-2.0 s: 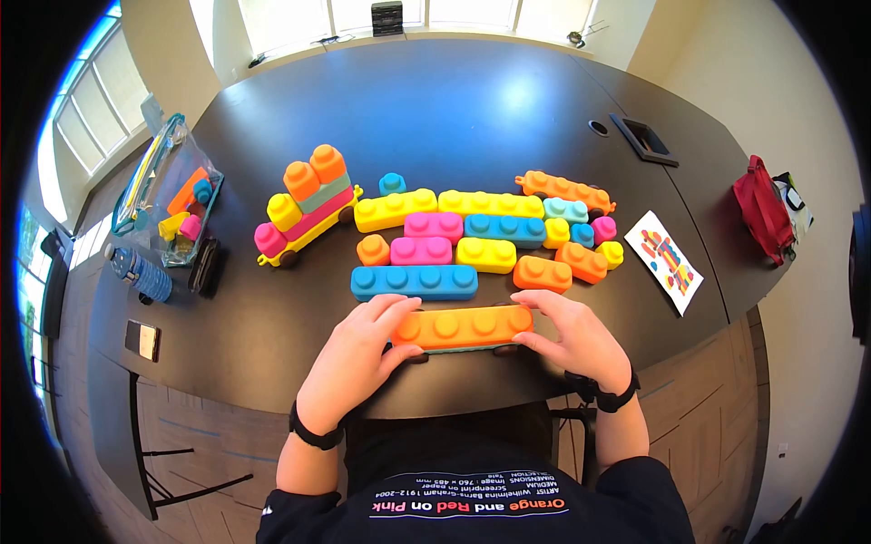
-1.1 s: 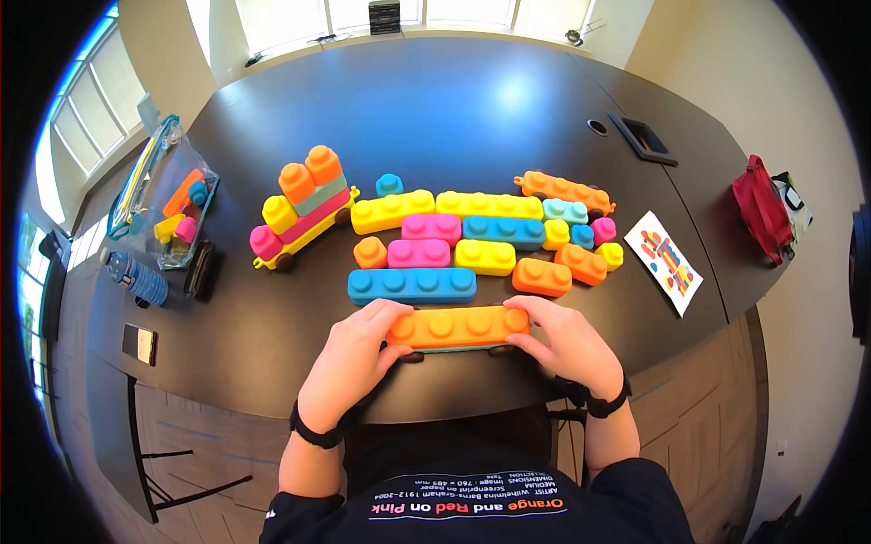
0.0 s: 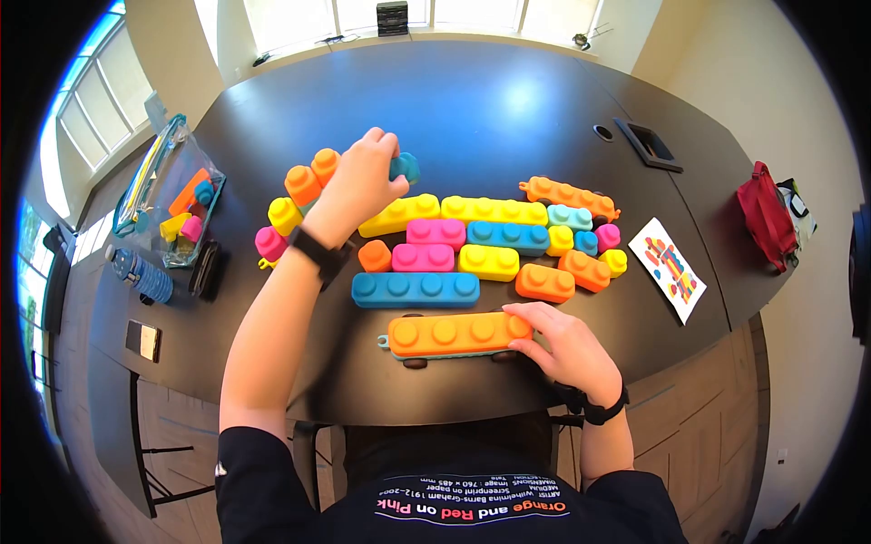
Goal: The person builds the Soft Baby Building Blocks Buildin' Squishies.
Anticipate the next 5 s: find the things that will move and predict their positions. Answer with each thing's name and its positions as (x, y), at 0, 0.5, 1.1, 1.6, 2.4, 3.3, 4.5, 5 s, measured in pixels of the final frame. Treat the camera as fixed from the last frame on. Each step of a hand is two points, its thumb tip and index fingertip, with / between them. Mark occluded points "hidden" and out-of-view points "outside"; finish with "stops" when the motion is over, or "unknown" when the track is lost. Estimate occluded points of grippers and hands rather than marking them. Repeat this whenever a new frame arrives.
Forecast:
blue one-stud block: (404, 169) (396, 323) (406, 328) stops
yellow three-stud block: (401, 214) (401, 214) (401, 214) (401, 214) (401, 214) (401, 214) (483, 324) (479, 326)
left hand: (395, 177)/(390, 157) (397, 333)/(395, 301) (405, 339)/(407, 306) (421, 349)/(418, 303) (420, 346)/(412, 303) stops

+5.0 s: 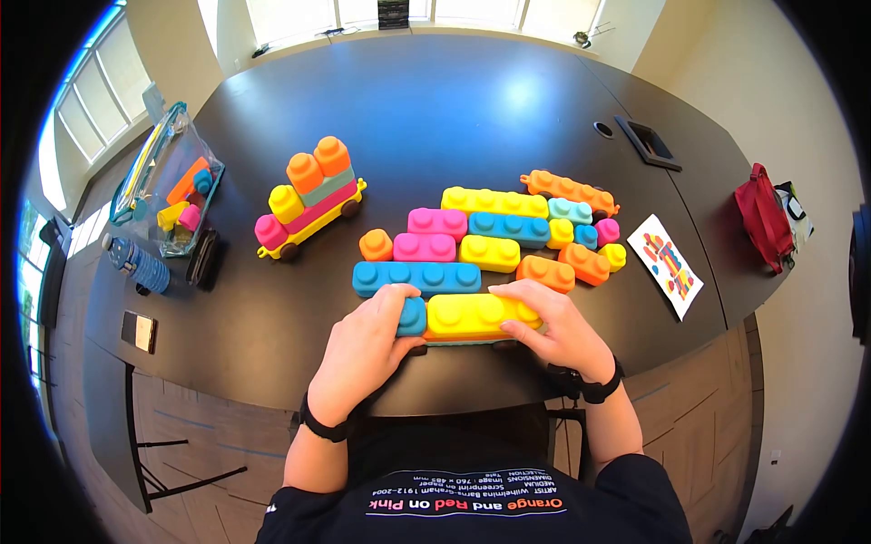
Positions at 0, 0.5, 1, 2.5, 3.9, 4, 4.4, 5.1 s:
pink two-stud block: (425, 248) (425, 248) (425, 248) (409, 225) (417, 308) stops
pink two-stud block: (437, 222) (437, 222) (437, 222) (437, 222) (435, 218) (436, 217) (476, 232) (502, 300)
left hand: (424, 336)/(413, 291) (421, 334)/(411, 292) (419, 334)/(408, 291) (397, 235)/(394, 211) (423, 326)/(408, 284) stops
right hand: (502, 324)/(496, 286) (519, 322)/(520, 284) (518, 322)/(518, 286) (521, 321)/(514, 285) (454, 214)/(462, 199) (453, 214)/(461, 199) (508, 225)/(510, 208) (515, 315)/(512, 277)

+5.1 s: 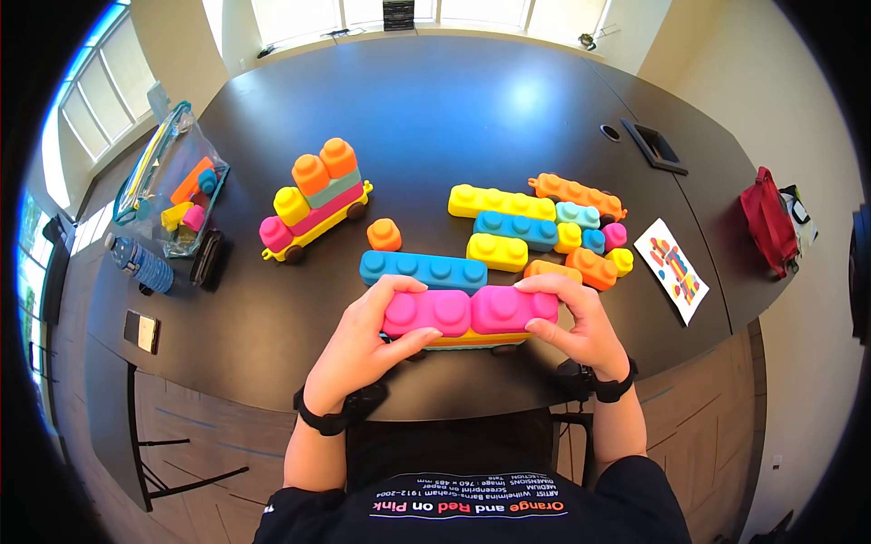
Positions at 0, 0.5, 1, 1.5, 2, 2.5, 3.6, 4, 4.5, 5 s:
pink two-stud block: (427, 313) (428, 313) (429, 311) (429, 311) (423, 312) (422, 311) (431, 334) (434, 330) (439, 324) (424, 325)
pink two-stud block: (514, 309) (515, 311) (516, 311) (516, 310) (514, 311) (512, 311) (503, 334) (507, 330) (513, 324) (508, 322)
long blue four-stud block: (423, 269) (423, 269) (423, 269) (423, 269) (423, 269) (414, 254) (466, 300) (470, 297) stops
left hand: (438, 330)/(419, 289) (438, 331)/(420, 288) (436, 329)/(422, 288) (434, 326)/(420, 288) (375, 260)/(381, 238) (366, 273)/(367, 237) (407, 314)/(404, 267) (411, 313)/(407, 267) (414, 305)/(413, 261) (388, 242)/(383, 201)
right hand: (523, 321)/(521, 283) (522, 325)/(520, 281) (525, 326)/(525, 281) (524, 326)/(524, 282) (522, 328)/(522, 282) (522, 327)/(521, 281) (547, 309)/(544, 268) stops

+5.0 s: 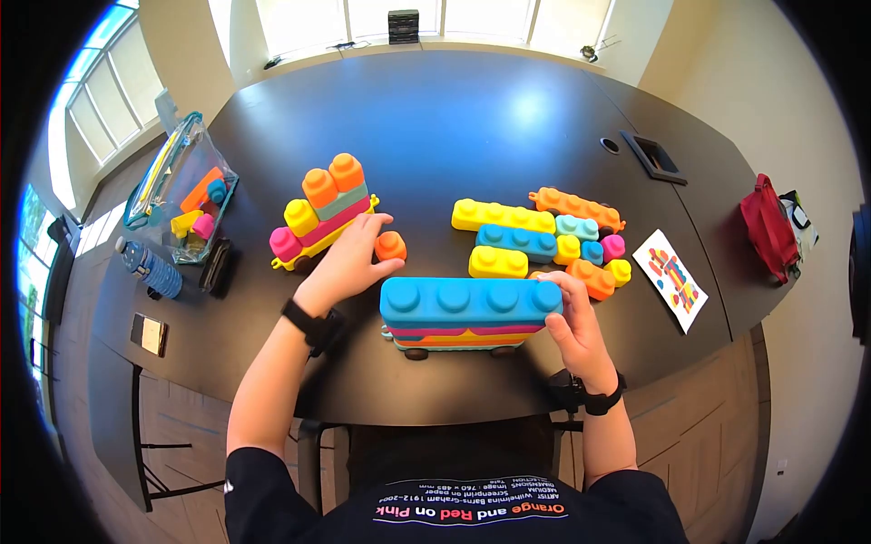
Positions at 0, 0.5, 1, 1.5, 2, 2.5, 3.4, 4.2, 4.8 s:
teal wheeled base with long orange block: (461, 345) (461, 347) (462, 349) (466, 343) (492, 178) (467, 180) (461, 201) stops
blue one-stud block: (406, 339) (406, 339) (420, 273) (435, 207) (449, 150) (429, 165) (422, 187) stops
yellow three-stud block: (478, 337) (477, 339) (478, 342) (481, 333) (511, 163) (479, 166) (473, 189) (481, 189) (481, 189)
pink two-stud block: (427, 332) (428, 333) (434, 338) (444, 323) (473, 135) (441, 150) (437, 173) stops
pink two-stud block: (506, 329) (506, 330) (506, 332) (520, 322) (553, 152) (501, 151) (500, 173) stops
long blue four-stud block: (471, 301) (469, 302) (474, 304) (489, 293) (520, 117) (472, 131) (470, 152) stops
orange one-stud block: (391, 248) (388, 267) (399, 295) (426, 274) (471, 77) (429, 114) (425, 131) stops
yellow wagon with stepped blocks: (321, 212) (321, 212) (321, 212) (321, 212) (334, 210) (352, 208) (364, 206) (352, 216) (352, 216)
orange wheeled base: (578, 208) (578, 208) (578, 208) (578, 208) (578, 208) (578, 208) (578, 208) (566, 200) (553, 249)
left hand: (393, 254)/(388, 214) (397, 288)/(398, 216) (410, 330)/(411, 243) (427, 325)/(415, 256) (338, 193)/(326, 157) (352, 199)/(349, 165) (361, 198)/(359, 164) (408, 271)/(402, 243) (415, 296)/(402, 260)
right hand: (541, 315)/(541, 274) (540, 316)/(539, 274) (540, 314)/(540, 270) (524, 327)/(530, 271) (556, 163)/(563, 122) (505, 157)/(506, 125) (505, 181)/(505, 147) (585, 213)/(580, 194) (578, 276)/(577, 233)

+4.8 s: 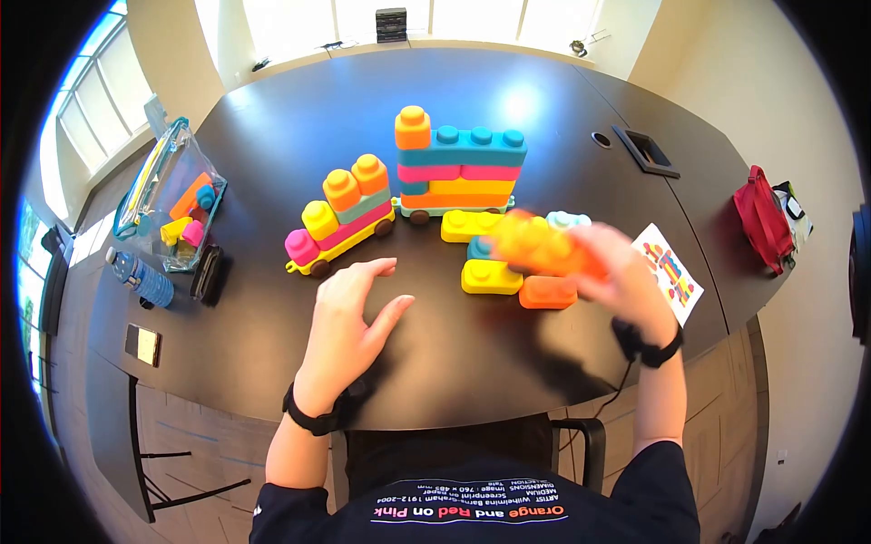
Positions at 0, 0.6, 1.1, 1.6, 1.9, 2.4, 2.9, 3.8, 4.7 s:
orange wheeled base: (547, 249) (465, 344) (479, 340) (478, 340) (475, 341) (468, 350) (480, 354) stops
blue three-stud block: (480, 249) (480, 249) (480, 249) (511, 253) (512, 251) (462, 322) (464, 336) stops
yellow one-stud block: (560, 247) (560, 247) (560, 247) (560, 247) (560, 247) (560, 247) (560, 247) (558, 248) (528, 328)
left hand: (407, 299)/(392, 264) (437, 365)/(441, 321) (434, 364)/(435, 320) (434, 365)/(434, 321) (436, 353)/(427, 293) (423, 336)/(426, 293) (428, 350)/(425, 319) (434, 344)/(431, 315) (434, 345)/(433, 315)
right hand: (573, 274)/(571, 231) (492, 352)/(481, 319) (523, 337)/(523, 323) (542, 253)/(548, 240) (543, 250)/(548, 233) (506, 325)/(509, 303) (497, 336)/(503, 317) (569, 244)/(573, 227) (530, 333)/(532, 308)

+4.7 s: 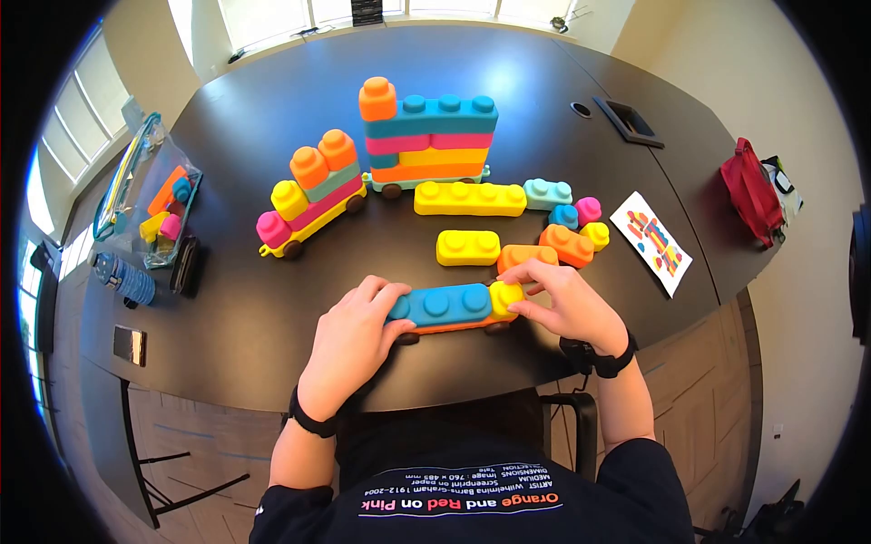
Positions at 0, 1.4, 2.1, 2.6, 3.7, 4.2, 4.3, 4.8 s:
orange wheeled base: (456, 326) (449, 326) (437, 329) (446, 327) (457, 325) stops
blue three-stud block: (440, 306) (435, 304) (422, 325) (468, 305) (464, 316) (453, 320) stops
orange two-stud block: (527, 257) (537, 251) (418, 301) stops
orange two-stud block: (566, 246) (566, 246) (566, 246) (566, 246) (502, 286) (498, 296) stops
left hand: (407, 320)/(404, 289) (406, 325)/(396, 278) (397, 328)/(385, 277) (420, 317)/(402, 277) stops
right hand: (509, 303)/(509, 278) (548, 259)/(553, 239) (441, 309)/(439, 281) (479, 288)/(481, 256) (525, 283)/(523, 260) (502, 302)/(489, 271) stops

